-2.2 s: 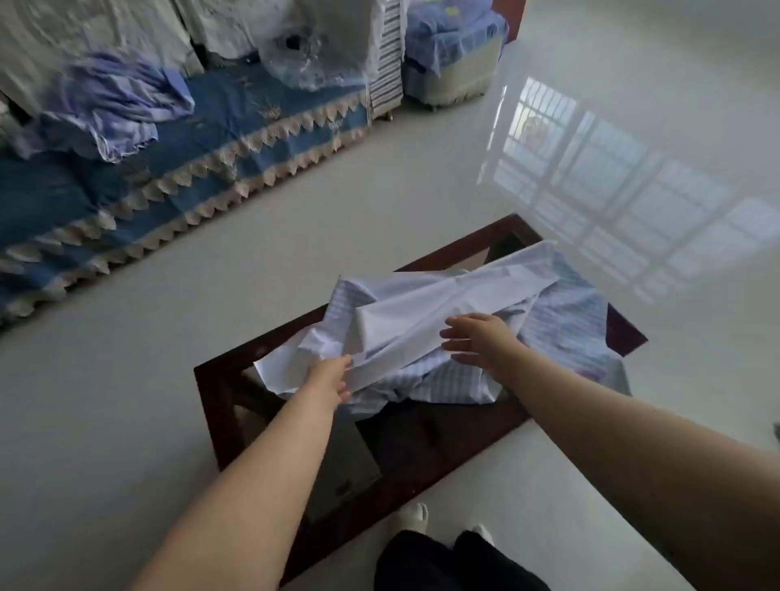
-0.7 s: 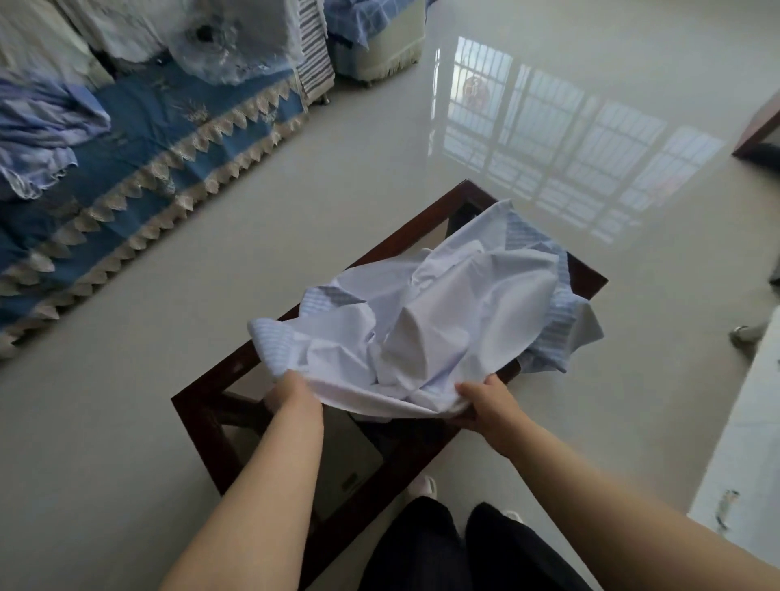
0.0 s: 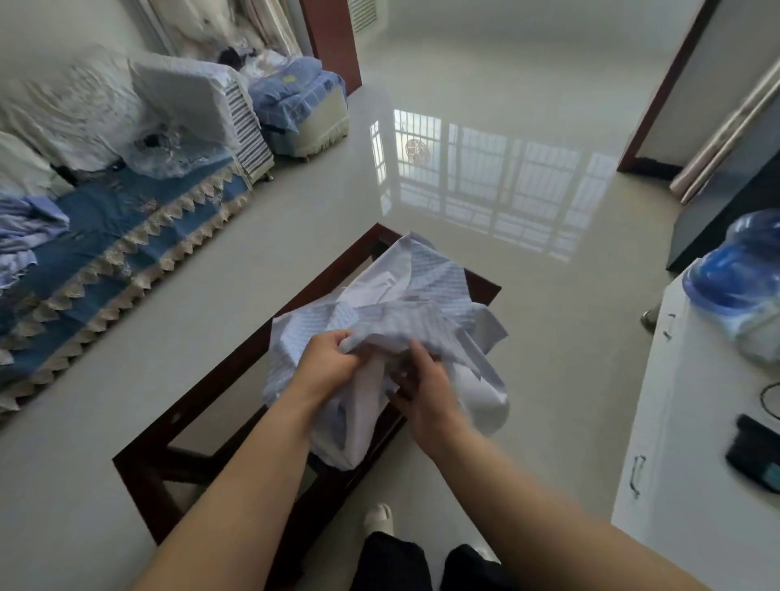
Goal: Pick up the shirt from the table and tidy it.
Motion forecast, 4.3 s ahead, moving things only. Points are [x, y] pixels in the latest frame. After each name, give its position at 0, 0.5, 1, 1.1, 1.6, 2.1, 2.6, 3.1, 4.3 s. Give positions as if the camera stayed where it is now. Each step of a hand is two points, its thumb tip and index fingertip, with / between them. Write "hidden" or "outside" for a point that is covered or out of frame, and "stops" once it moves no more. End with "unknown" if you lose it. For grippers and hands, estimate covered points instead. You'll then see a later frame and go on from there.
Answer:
blue and white checked shirt: [392, 335] [425, 384] [416, 382] [424, 387] [494, 414] [465, 415] [411, 352] [359, 307] [377, 314]
left hand: [380, 345]/[374, 353] [360, 376]/[364, 385] [512, 463]/[506, 450] [528, 477]/[529, 461] [467, 394]/[455, 390] [426, 405]/[410, 417] [327, 384]/[294, 383] [315, 265]/[304, 273] [348, 287]/[346, 291]
right hand: [402, 340]/[398, 342] [522, 380]/[519, 387] [456, 395]/[461, 380] [494, 393]/[484, 394] [588, 360]/[552, 352] [545, 411]/[520, 404] [490, 281]/[480, 283] [394, 233]/[391, 238] [385, 276]/[379, 276]

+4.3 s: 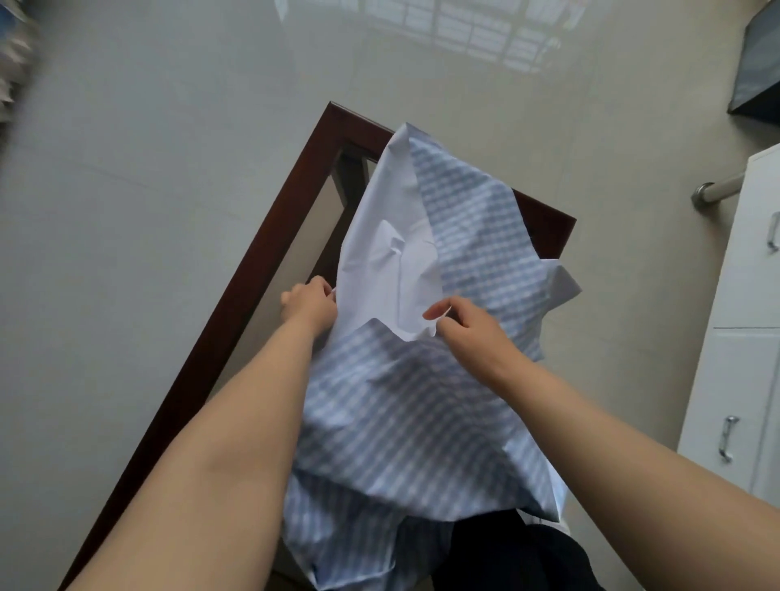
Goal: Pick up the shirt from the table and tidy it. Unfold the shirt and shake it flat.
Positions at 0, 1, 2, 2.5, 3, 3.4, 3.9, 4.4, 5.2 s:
blue and white checked shirt: [420, 372] outside outside hidden hidden hidden hidden hidden hidden
left hand: [329, 290]/[326, 292] outside outside unknown
right hand: [441, 319]/[423, 316] outside outside unknown

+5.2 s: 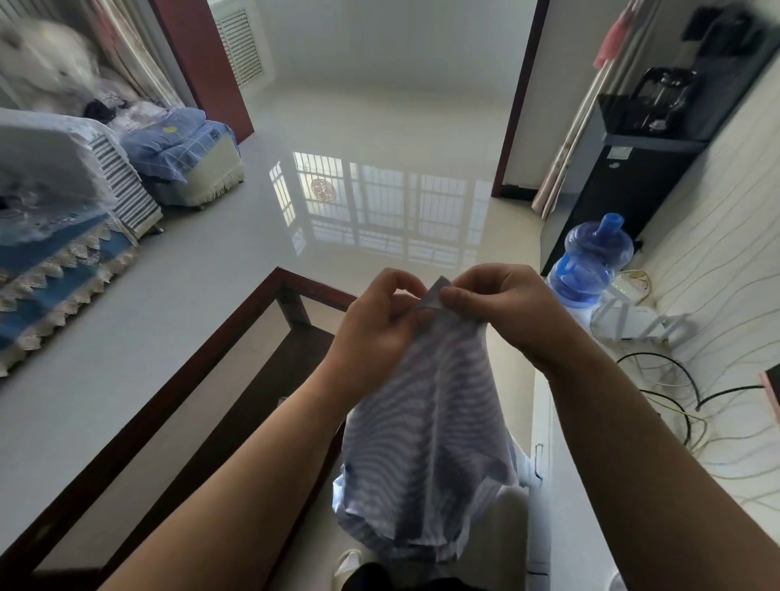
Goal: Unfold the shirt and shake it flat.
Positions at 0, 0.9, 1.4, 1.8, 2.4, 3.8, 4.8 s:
blue and white checked shirt: [427, 426] [453, 408] [482, 380] [505, 370] [554, 417] [454, 410] [428, 426]
left hand: [435, 308]/[426, 296] [416, 400]/[416, 379] [435, 341]/[423, 341] [450, 377]/[442, 371] [495, 420]/[489, 420] [369, 326]/[358, 333] [436, 275]/[424, 289]
right hand: [440, 292]/[441, 297] [474, 216]/[472, 219] [575, 154]/[573, 153] [592, 151]/[592, 143] [655, 181]/[646, 187] [636, 213]/[638, 211] [436, 306]/[432, 310]

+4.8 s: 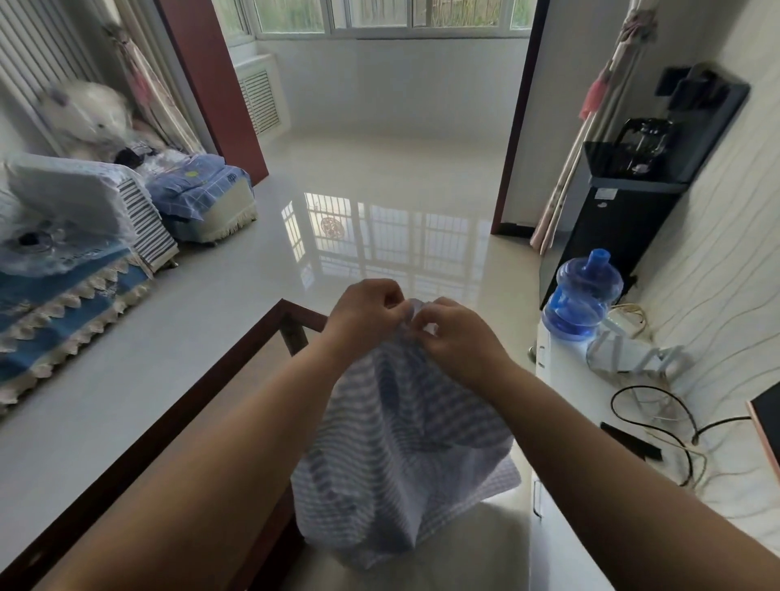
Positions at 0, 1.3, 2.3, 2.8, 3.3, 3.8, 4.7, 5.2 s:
blue and white checked shirt: [400, 439] [466, 429] [459, 415] [433, 429] [434, 434] [425, 381] [430, 355] [430, 353]
left hand: [410, 301]/[399, 313] [392, 473]/[379, 468] [258, 450]/[279, 434] [272, 415]/[263, 394] [251, 386]/[244, 368] [213, 249]/[204, 254] [221, 190]/[195, 203] [238, 218]/[225, 225]
right hand: [408, 328]/[405, 332] [547, 263]/[537, 262] [603, 298]/[595, 300] [563, 330]/[549, 322] [583, 338]/[577, 333] [634, 220]/[635, 217] [655, 214]/[658, 207] [643, 220]/[639, 217]

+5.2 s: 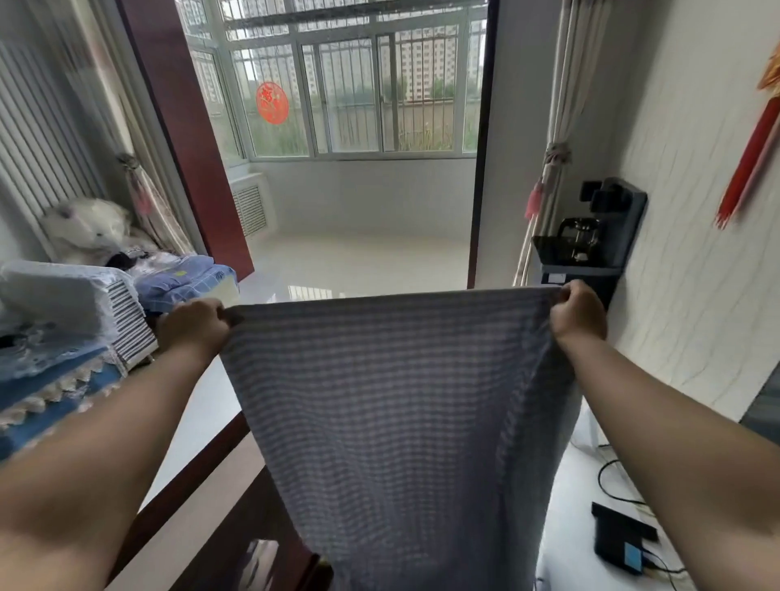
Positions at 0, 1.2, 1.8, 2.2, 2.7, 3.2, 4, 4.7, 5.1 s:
blue and white checked shirt: [402, 426] [421, 478] [407, 447] [430, 421] [384, 519] [369, 505] [419, 432] [417, 427] [422, 448]
left hand: [232, 314]/[219, 320] [436, 303]/[426, 320] [402, 450]/[394, 444] [346, 478]/[354, 486] [402, 396]/[401, 405] [374, 399]/[369, 402] [266, 516]/[259, 528] [248, 517]/[244, 531] outside
right hand: [562, 302]/[559, 300] [421, 337]/[438, 280] [437, 293]/[430, 282] [486, 227]/[481, 222] [393, 450]/[386, 434] [393, 410]/[381, 410] [472, 326]/[469, 323] [453, 312]/[451, 308] [481, 330]/[479, 325]

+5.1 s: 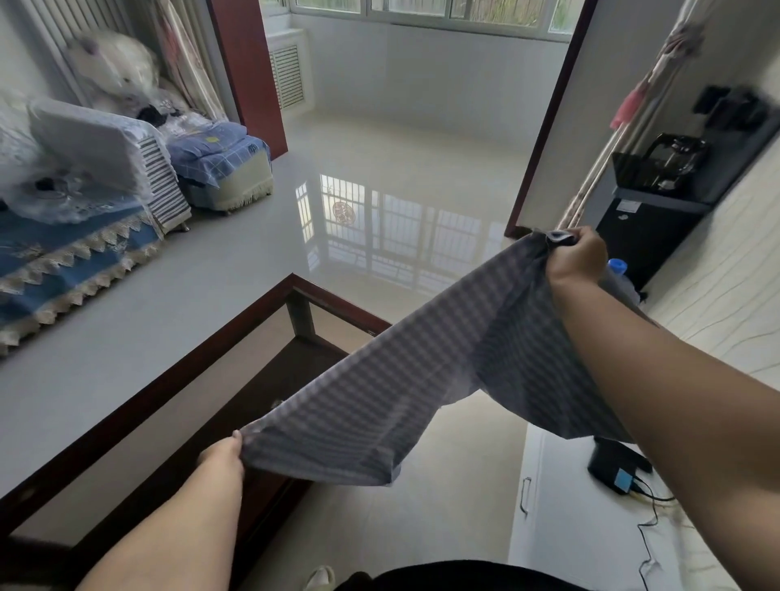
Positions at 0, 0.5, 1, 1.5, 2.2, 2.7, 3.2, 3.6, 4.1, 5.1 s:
blue and white checked shirt: [463, 353] [459, 363] [490, 370] [445, 403] [396, 425] [424, 335] [485, 377] [489, 394] [452, 415] [450, 371]
left hand: [203, 446]/[206, 468] [235, 407]/[229, 426] [271, 408]/[256, 407] [453, 340]/[465, 307] [445, 334]/[432, 294] [315, 150]/[325, 175] [526, 246]/[517, 274] [505, 263]/[524, 287] [472, 296]/[480, 288] [447, 205]/[449, 222]
right hand: [563, 240]/[560, 235] [562, 252]/[563, 243] [541, 261]/[535, 254] [477, 315]/[463, 304] [446, 310]/[431, 301] [615, 235]/[623, 224] [527, 255]/[540, 233] [506, 265]/[509, 233] [465, 273]/[455, 273] [493, 258]/[503, 276]

